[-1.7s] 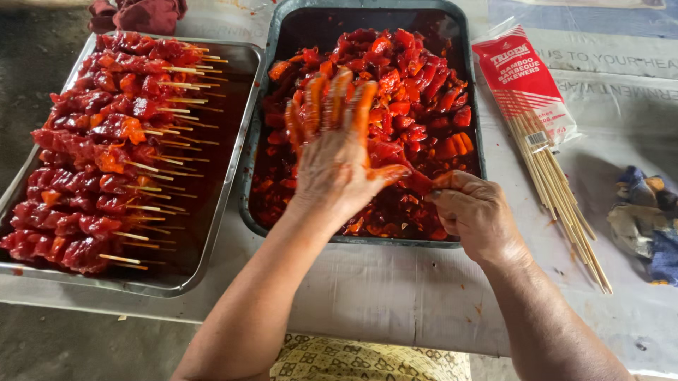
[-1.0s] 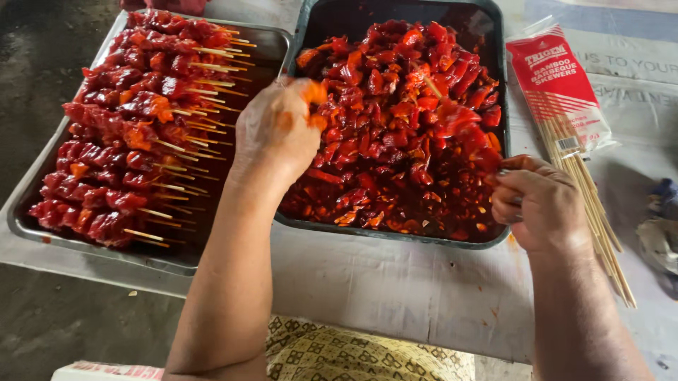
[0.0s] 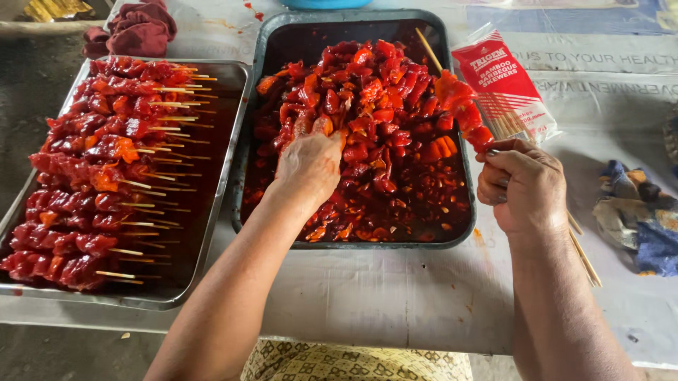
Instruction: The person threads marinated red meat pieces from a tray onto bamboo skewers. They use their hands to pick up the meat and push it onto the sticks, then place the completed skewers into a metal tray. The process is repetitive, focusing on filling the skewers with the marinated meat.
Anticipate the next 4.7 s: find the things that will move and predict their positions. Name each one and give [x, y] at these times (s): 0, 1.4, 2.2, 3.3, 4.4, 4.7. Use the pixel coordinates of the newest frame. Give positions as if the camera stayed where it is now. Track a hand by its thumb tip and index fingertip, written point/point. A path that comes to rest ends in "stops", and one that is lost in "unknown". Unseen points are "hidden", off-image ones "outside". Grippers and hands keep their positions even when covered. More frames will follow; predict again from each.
bamboo skewer with red meat: [462, 106] [479, 93] [497, 90] [428, 132] [393, 162] [392, 161]
red marinated meat chunk: hidden hidden hidden [320, 125] [297, 113] [306, 102]
left hand: [326, 157]/[330, 146] [355, 139]/[360, 131] [459, 118]/[455, 123] [313, 104]/[316, 94] [294, 103]/[290, 93] [305, 111]/[300, 90]
right hand: [497, 155]/[490, 154] [510, 149]/[503, 148] [522, 146]/[515, 141] [471, 178]/[465, 172] [445, 200]/[436, 195] [446, 198]/[438, 196]

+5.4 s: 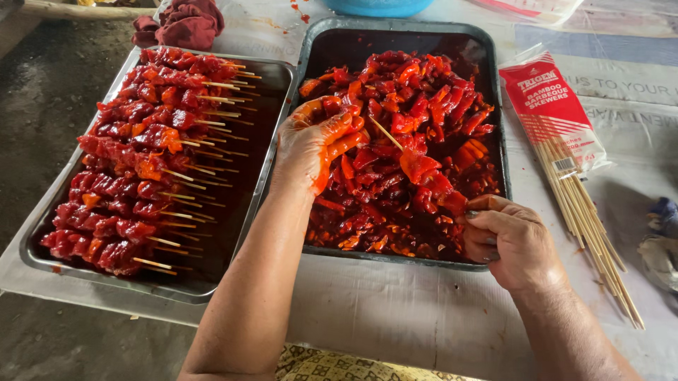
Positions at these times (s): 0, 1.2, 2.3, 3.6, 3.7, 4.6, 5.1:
bamboo skewer with red meat: [426, 175] [410, 177] [399, 185] [485, 121] [502, 115] [501, 120] [486, 123]
red marinated meat chunk: [351, 110] [352, 114] [348, 132] [473, 88] [491, 80] [488, 85] [472, 89]
left hand: [345, 115]/[341, 100] [340, 109]/[337, 97] [335, 101]/[353, 103] [337, 141]/[345, 129] [325, 143]/[343, 129] [366, 151]/[367, 135] [365, 152]/[368, 151]
right hand: [479, 215]/[473, 209] [462, 222]/[454, 217] [450, 228]/[440, 225] [516, 182]/[513, 184] [533, 179]/[531, 176] [533, 183]/[530, 183] [524, 187]/[520, 187]

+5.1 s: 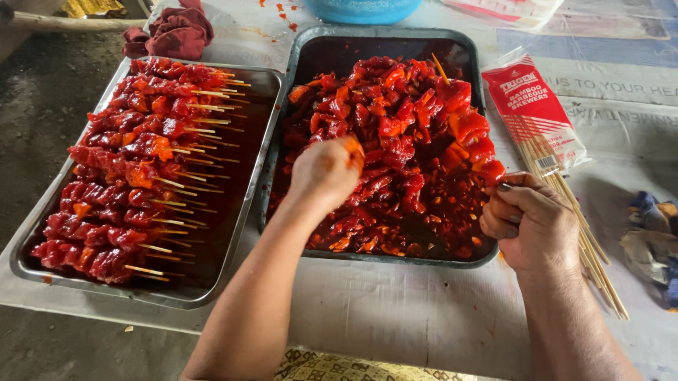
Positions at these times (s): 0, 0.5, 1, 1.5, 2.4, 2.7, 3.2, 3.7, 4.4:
bamboo skewer with red meat: [469, 127] [468, 132] [471, 133] [479, 134] [493, 119] [489, 123] [473, 129] [475, 127] [507, 116]
red marinated meat chunk: [454, 95] [452, 102] [456, 102] [464, 101] [480, 84] [476, 88] [460, 97] [462, 94] [494, 80]
left hand: [354, 157]/[357, 156] [323, 115]/[332, 111] [381, 154]/[379, 153] [348, 178]/[355, 175] [373, 146]/[375, 154] [348, 148]/[352, 141] [336, 126]/[343, 128] [334, 144]/[354, 126] [385, 116]/[395, 120]
right hand: [507, 189]/[502, 188] [507, 194]/[504, 190] [510, 191]/[501, 190] [513, 192]/[509, 190] [524, 182]/[516, 180] [521, 184]/[514, 184] [512, 190]/[506, 187] [513, 188]/[506, 185] [537, 185]/[531, 180]

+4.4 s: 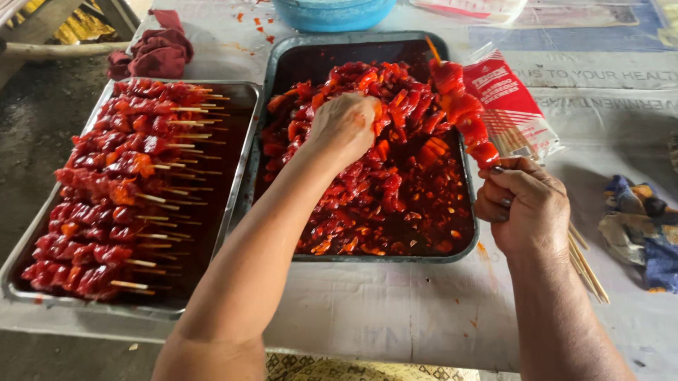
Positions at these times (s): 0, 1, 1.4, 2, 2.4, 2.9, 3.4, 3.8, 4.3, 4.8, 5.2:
bamboo skewer with red meat: [464, 110] [459, 109] [464, 107] [463, 104] [465, 105] [457, 114] [456, 112] [455, 108] [462, 109] [463, 111] [449, 120]
red marinated meat chunk: [448, 77] [443, 75] [450, 76] [449, 72] [450, 72] [440, 83] [441, 81] [439, 77] [447, 77] [447, 79] [432, 91]
left hand: [355, 121]/[365, 124] [354, 108]/[353, 98] [347, 120]/[340, 104] [411, 98]/[410, 100] [382, 93]/[393, 89] [327, 137]/[329, 123] [366, 104]/[370, 114] [376, 112]/[374, 114] [372, 116]/[373, 118] [361, 95]/[351, 101] [326, 111]/[333, 105]

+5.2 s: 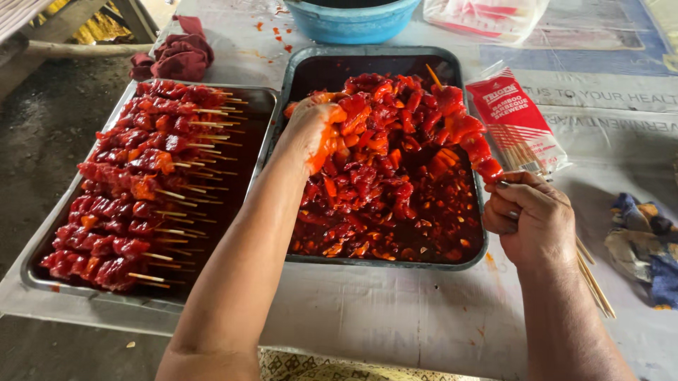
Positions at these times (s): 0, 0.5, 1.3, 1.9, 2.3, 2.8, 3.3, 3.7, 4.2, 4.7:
bamboo skewer with red meat: [464, 129] [453, 128] [463, 120] [475, 116] [473, 117] [474, 118] [473, 120] [456, 129] [450, 134] [441, 140]
red marinated meat chunk: [448, 101] [436, 100] [445, 93] [457, 85] [455, 86] [457, 87] [457, 90] [437, 101] [435, 105] [424, 114]
left hand: [343, 116]/[350, 110] [321, 141]/[317, 129] [334, 175]/[338, 155] [301, 190]/[304, 174] [345, 183]/[347, 191] [340, 165]/[326, 170] [315, 127]/[320, 117] [348, 145]/[352, 143] [327, 117]/[333, 102] [324, 142]/[324, 143]
right hand: [506, 186]/[497, 185] [494, 184]/[489, 181] [506, 181]/[499, 176] [513, 179]/[510, 175] [513, 180]/[508, 177] [511, 180]/[509, 178] [512, 180]/[504, 177] [499, 186]/[491, 184] [497, 192]/[492, 188] [488, 194]/[480, 196]

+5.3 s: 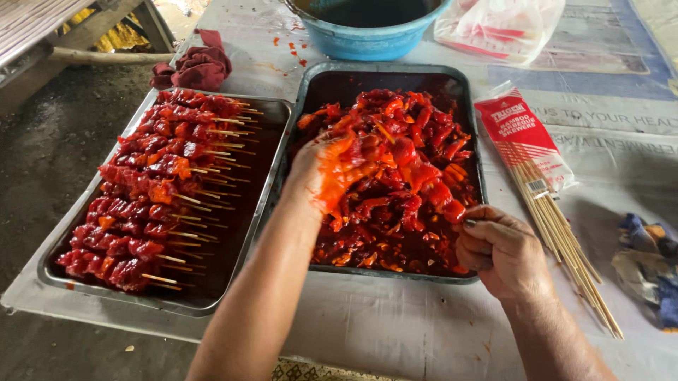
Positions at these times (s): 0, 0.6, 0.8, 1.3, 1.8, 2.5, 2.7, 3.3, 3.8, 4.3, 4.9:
bamboo skewer with red meat: [423, 176] [397, 192] [392, 194] [391, 195] [387, 198] [378, 202] [376, 201] stops
red marinated meat chunk: [403, 151] [378, 174] [372, 178] [370, 177] [366, 179] [361, 182] [359, 180] stops
red marinated meat strip: [350, 153] [317, 127] [312, 126] [317, 128] [322, 133] [325, 143] [325, 141] [326, 141] [326, 143] [333, 143] [338, 145]
left hand: [349, 135]/[355, 127] [320, 124]/[323, 120] [316, 124]/[322, 122] [327, 131]/[329, 124] [329, 134]/[333, 129] [328, 140]/[335, 129] [329, 141]/[334, 128] [325, 137]/[336, 129] [325, 142]/[337, 131] [333, 143]/[345, 133] [318, 122]/[334, 128]
right hand: [474, 224]/[466, 221] [457, 233]/[446, 228] [454, 234]/[442, 230] [448, 234]/[440, 230] [442, 239]/[436, 235] [428, 245]/[420, 242] [424, 245]/[418, 241] [419, 251]/[411, 246] [415, 250]/[407, 246] [415, 245]/[408, 242] [420, 244]/[414, 241]

